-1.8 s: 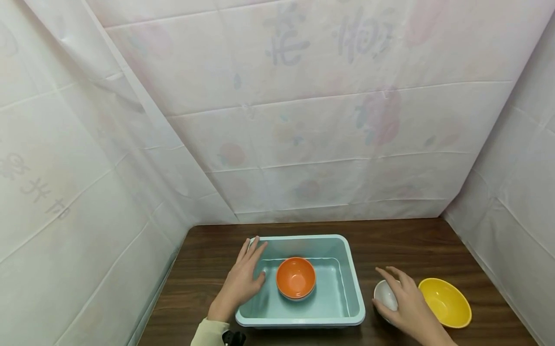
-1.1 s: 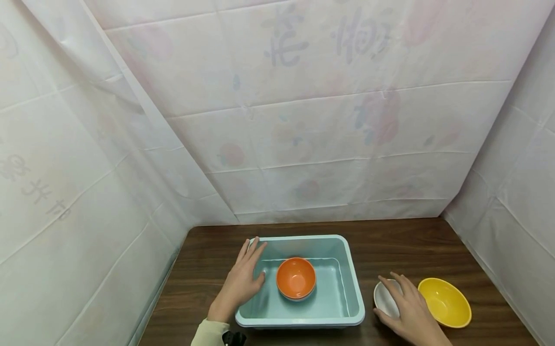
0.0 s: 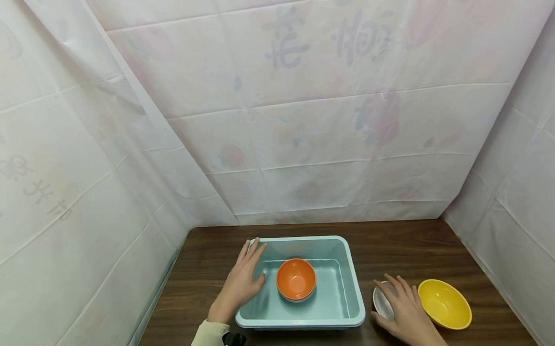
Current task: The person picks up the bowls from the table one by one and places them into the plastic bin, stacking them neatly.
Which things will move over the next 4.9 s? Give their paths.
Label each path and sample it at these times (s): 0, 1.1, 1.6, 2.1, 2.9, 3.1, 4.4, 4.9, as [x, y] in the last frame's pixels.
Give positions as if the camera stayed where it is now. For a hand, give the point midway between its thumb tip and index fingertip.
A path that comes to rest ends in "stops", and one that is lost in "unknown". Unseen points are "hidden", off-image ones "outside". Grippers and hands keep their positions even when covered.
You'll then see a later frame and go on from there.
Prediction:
white bowl: [395, 306] [391, 309] [392, 305] [393, 300] [391, 283] [390, 279] [377, 255] [370, 247]
right hand: [366, 301] [363, 311] [363, 307] [365, 299] [363, 283] [362, 279] [351, 255] [344, 249]

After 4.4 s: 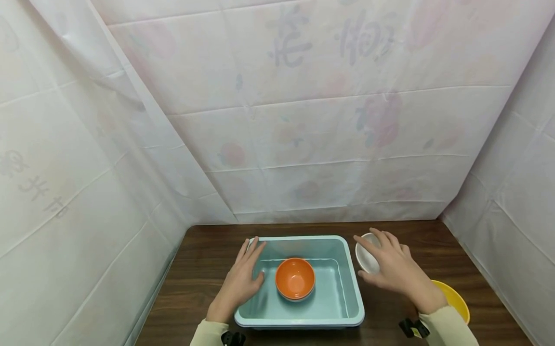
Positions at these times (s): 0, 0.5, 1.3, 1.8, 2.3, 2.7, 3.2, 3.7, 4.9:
white bowl: [377, 256] [370, 247] [346, 244] [329, 244] [314, 249] [307, 255] [300, 263] [296, 270] [293, 277]
right hand: [350, 255] [344, 249] [319, 247] [302, 249] [289, 257] [281, 265] [277, 276] [273, 284] [271, 293]

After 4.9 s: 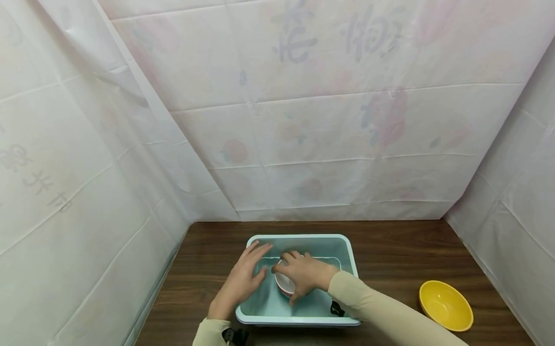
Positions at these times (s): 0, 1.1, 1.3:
right hand: [272, 290] [270, 282] [274, 275]

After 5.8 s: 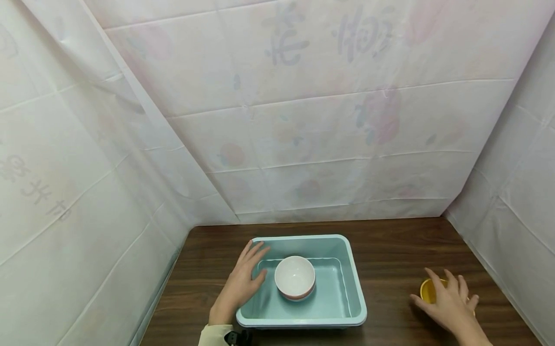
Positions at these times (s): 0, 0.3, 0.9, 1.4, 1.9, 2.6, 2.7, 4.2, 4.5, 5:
yellow bowl: [447, 303] [447, 303] [447, 303] [447, 303] [448, 303] [448, 303] [447, 304] [439, 300] [436, 299] [434, 298]
right hand: [413, 281] [415, 283] [415, 286] [414, 290] [415, 291] [415, 291] [414, 291] [406, 287] [404, 286] [402, 285]

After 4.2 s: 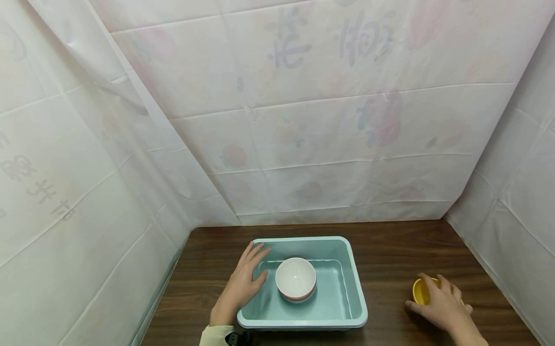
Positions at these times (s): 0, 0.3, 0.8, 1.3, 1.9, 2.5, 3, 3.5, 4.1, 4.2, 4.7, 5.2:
yellow bowl: [440, 302] [437, 301] [435, 300] [432, 300] [430, 297] [426, 293] [421, 290] [418, 286] [414, 283] [413, 281] [410, 276] [403, 270]
right hand: [407, 289] [404, 289] [402, 287] [401, 286] [398, 284] [393, 283] [388, 281] [386, 278] [381, 276] [380, 276] [376, 271] [371, 265]

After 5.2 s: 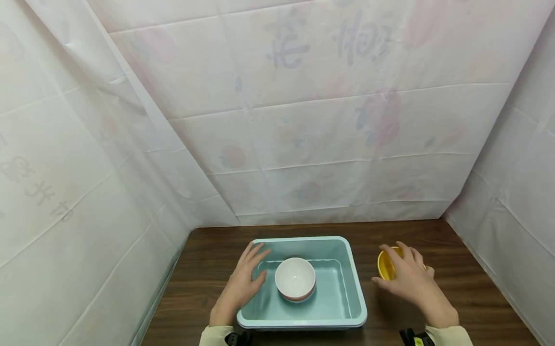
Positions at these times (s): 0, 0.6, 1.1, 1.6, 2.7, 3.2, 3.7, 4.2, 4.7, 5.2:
yellow bowl: [402, 269] [394, 260] [383, 255] [371, 250] [354, 241] [346, 242] [337, 244] [327, 246] [322, 249] [314, 253]
right hand: [370, 264] [360, 257] [350, 252] [340, 249] [323, 241] [316, 243] [308, 245] [299, 249] [293, 252] [287, 258]

